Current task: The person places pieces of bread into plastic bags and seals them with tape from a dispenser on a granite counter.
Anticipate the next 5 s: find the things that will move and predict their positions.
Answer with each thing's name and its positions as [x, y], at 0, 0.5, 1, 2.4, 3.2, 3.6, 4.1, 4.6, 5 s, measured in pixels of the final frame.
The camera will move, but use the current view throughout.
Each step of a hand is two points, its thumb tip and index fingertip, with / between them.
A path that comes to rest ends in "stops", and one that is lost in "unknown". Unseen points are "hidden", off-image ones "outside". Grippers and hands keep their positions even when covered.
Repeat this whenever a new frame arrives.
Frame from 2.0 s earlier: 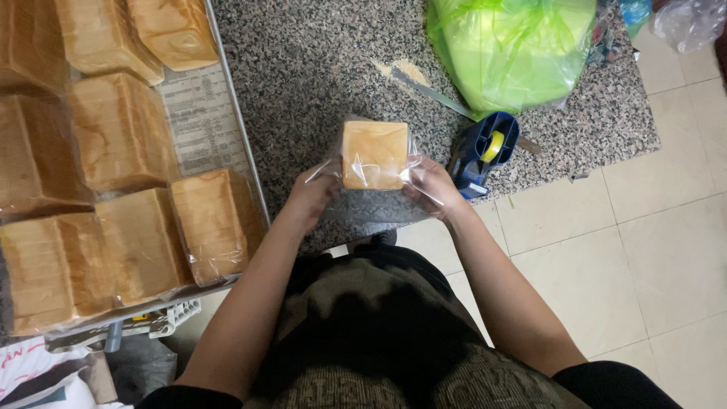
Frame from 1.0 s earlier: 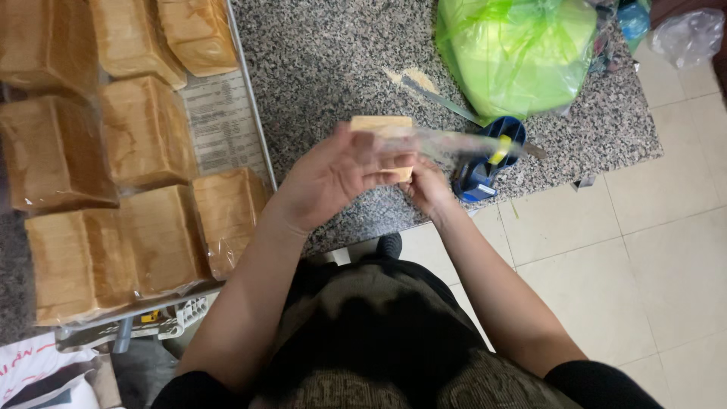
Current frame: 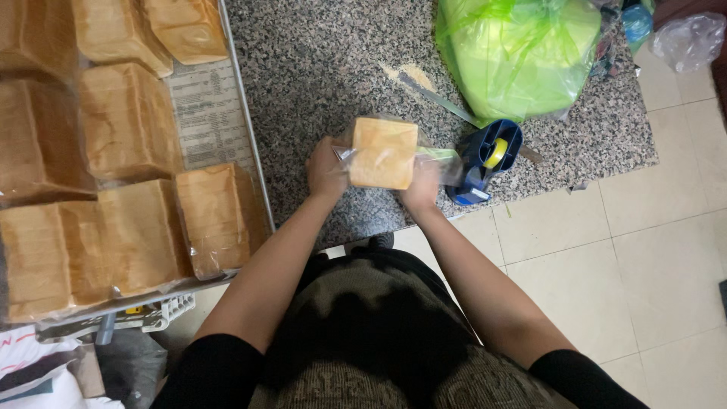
bread loaf: [383, 153] [386, 160] [345, 123] [339, 160] [330, 160] [330, 160] [329, 154] [325, 146] [331, 152]
clear plastic bag: [395, 157] [390, 165] [339, 107] [327, 143] [329, 143] [345, 138] [332, 130] [324, 129] [329, 137]
left hand: [355, 154]/[339, 149] [356, 138]/[354, 124] [327, 155]/[329, 164] [372, 192]/[352, 171] [277, 166]/[286, 173] [337, 208]/[277, 154] [321, 162]/[293, 144] [324, 176]/[294, 140] [356, 208]/[341, 163]
right hand: [396, 170]/[402, 162] [408, 155]/[405, 136] [386, 147]/[372, 164] [350, 125]/[348, 94] [381, 119]/[391, 119] [388, 191]/[403, 140] [361, 151]/[358, 124] [344, 188]/[328, 157] [365, 139]/[373, 96]

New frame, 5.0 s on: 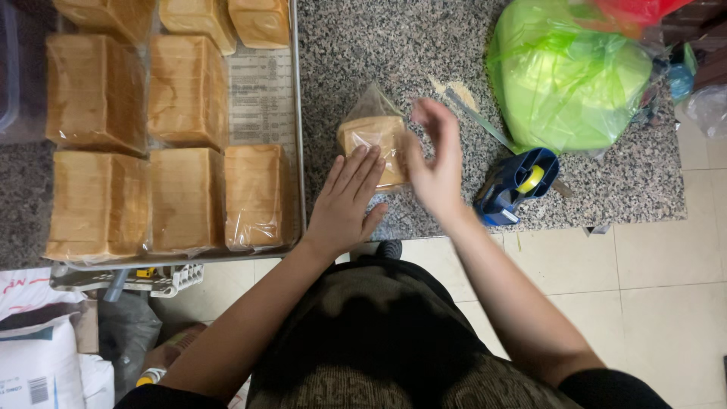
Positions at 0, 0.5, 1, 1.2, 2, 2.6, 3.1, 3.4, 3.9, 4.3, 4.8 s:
bread loaf: [376, 145] [382, 163] [383, 159] [385, 151] [396, 142] [398, 140] [394, 141] [397, 141] [394, 139] stops
clear plastic bag: [374, 132] [382, 162] [383, 160] [382, 149] [395, 142] [395, 138] [392, 139] [395, 139] [392, 137] stops
strip of clear tape: hidden hidden hidden hidden hidden [504, 202] [491, 217] [481, 215] [461, 168] [399, 147] [390, 150]
left hand: [387, 204]/[380, 160] [390, 193]/[390, 151] [386, 199]/[371, 145] [386, 194]/[371, 146] [387, 183]/[381, 145] [388, 180]/[383, 142] [387, 181]/[383, 142] [387, 181]/[384, 143] [386, 182]/[383, 147] [388, 182]/[374, 135] [388, 183]/[384, 139]
right hand: [405, 140]/[422, 99] [366, 132]/[363, 134] [399, 156]/[384, 125] [408, 169]/[396, 143] [529, 194]/[516, 191] [524, 196]/[513, 191] [507, 217]/[500, 217] [481, 215]/[471, 210] [469, 171]/[466, 161] [418, 138]/[416, 135] [436, 143]/[429, 154]

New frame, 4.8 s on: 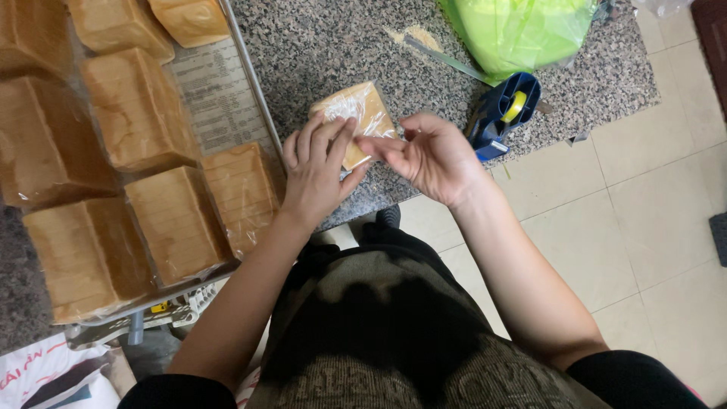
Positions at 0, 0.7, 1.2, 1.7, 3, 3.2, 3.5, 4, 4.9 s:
bread loaf: [356, 122] [357, 123] [382, 122] [398, 120] [347, 164] [353, 163] [353, 160] [358, 161] [356, 175]
clear plastic bag: [354, 119] [357, 120] [381, 122] [401, 116] [350, 165] [352, 164] [352, 161] [360, 161] [354, 171]
left hand: [365, 167]/[351, 123] [358, 170]/[374, 152] [388, 157]/[384, 53] [380, 194]/[319, 125] [302, 190]/[297, 179] [310, 186]/[305, 177] [295, 184]/[292, 177] [274, 186]/[269, 172] [292, 119]/[283, 101]
right hand: [405, 118]/[401, 131] [465, 126]/[429, 126] [397, 174]/[367, 187] [408, 130]/[413, 117] [419, 164]/[423, 140] [397, 157]/[393, 142] [415, 149]/[411, 143] [449, 155]/[435, 151] [406, 199]/[411, 207]

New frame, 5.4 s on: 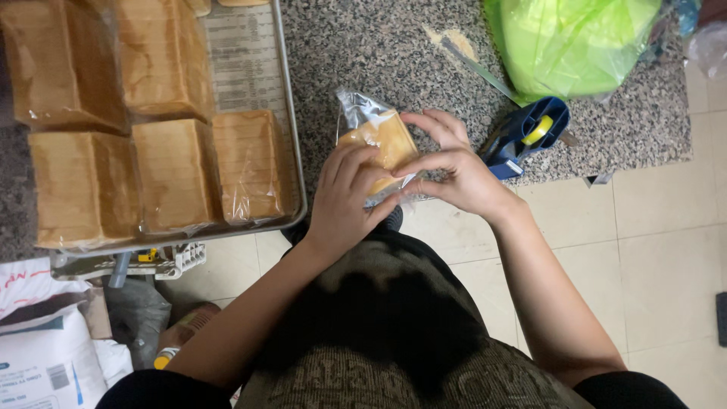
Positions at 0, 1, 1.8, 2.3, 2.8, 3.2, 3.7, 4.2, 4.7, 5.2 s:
bread loaf: [383, 151] [390, 166] [391, 174] [407, 140] [412, 144] stops
clear plastic bag: [377, 142] [385, 156] [392, 175] [405, 142] [408, 146] stops
strip of clear tape: hidden hidden hidden hidden [511, 172] [508, 185] [491, 183] [495, 138] [406, 147] [412, 151]
left hand: [400, 197]/[384, 170] [390, 207]/[388, 180] [397, 203]/[395, 173] [403, 176]/[403, 150] [403, 181]/[406, 154] [403, 179]/[406, 153] [403, 176]/[409, 154] [402, 164]/[394, 137] [404, 165]/[398, 126] [402, 169]/[403, 134]
right hand: [406, 198]/[396, 178] [358, 137]/[352, 136] [391, 165]/[380, 156] [540, 162]/[552, 164] [531, 159]/[522, 157] [525, 179]/[519, 185] [486, 181]/[474, 177] [499, 140]/[501, 130] [449, 160]/[448, 162] [464, 165]/[450, 175]

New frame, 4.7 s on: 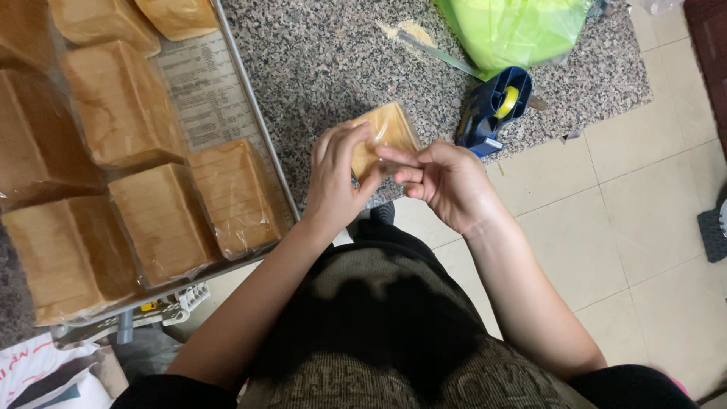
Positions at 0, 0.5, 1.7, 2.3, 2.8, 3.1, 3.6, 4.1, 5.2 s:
bread loaf: [381, 139] [385, 139] [378, 141] [377, 148] [344, 140] [306, 132] [222, 87] [202, 194] [202, 194]
clear plastic bag: [381, 139] [385, 139] [378, 141] [377, 148] [345, 139] [307, 132] [225, 86] [203, 191] [203, 191]
metal tray of loaves: [127, 134] [127, 134] [127, 134] [127, 134] [127, 134] [127, 134] [127, 134] [139, 147] [131, 196]
left hand: [380, 165]/[366, 128] [379, 169]/[374, 135] [380, 174]/[384, 148] [385, 194]/[366, 131] [296, 138]/[248, 98] [236, 166]/[211, 142] [231, 169]/[236, 157] [164, 287]/[150, 284] [70, 389]/outside
right hand: [423, 153]/[423, 155] [439, 157]/[426, 169] [473, 154]/[462, 156] [462, 158]/[464, 156] [398, 165]/[402, 158] [329, 136]/[334, 116] [194, 47]/[219, 6] [233, 43]/[241, 36] [268, 156]/[271, 138]

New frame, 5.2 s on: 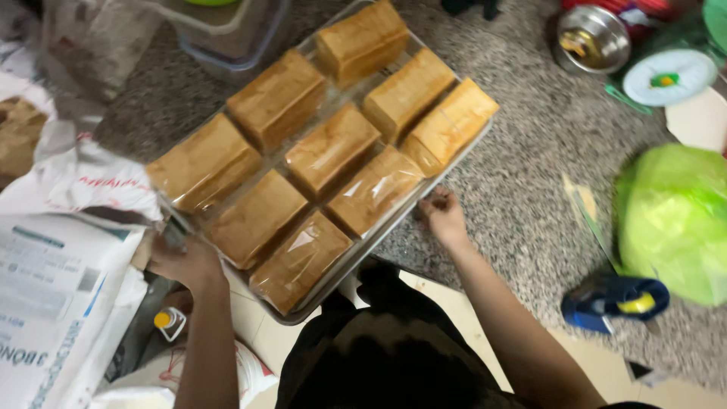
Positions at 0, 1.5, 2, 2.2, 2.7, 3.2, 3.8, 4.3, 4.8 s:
metal tray of loaves: [324, 157] [323, 139] stops
bread loaf: [451, 125] [527, 144] [541, 214] [542, 233] [543, 234] [609, 245] stops
left hand: [190, 237]/[161, 228] [470, 119]/[477, 117] [554, 262]/[566, 237] [540, 266]/[557, 243] [514, 198]/[530, 215] [626, 223]/[637, 215] [709, 335]/[711, 331] [702, 317]/[703, 298] outside
right hand: [423, 201]/[433, 192] [553, 187]/[566, 189] [532, 247]/[513, 235] [540, 248]/[525, 242] [583, 234]/[537, 216] [680, 281]/[715, 294] [714, 305]/[714, 314] outside outside

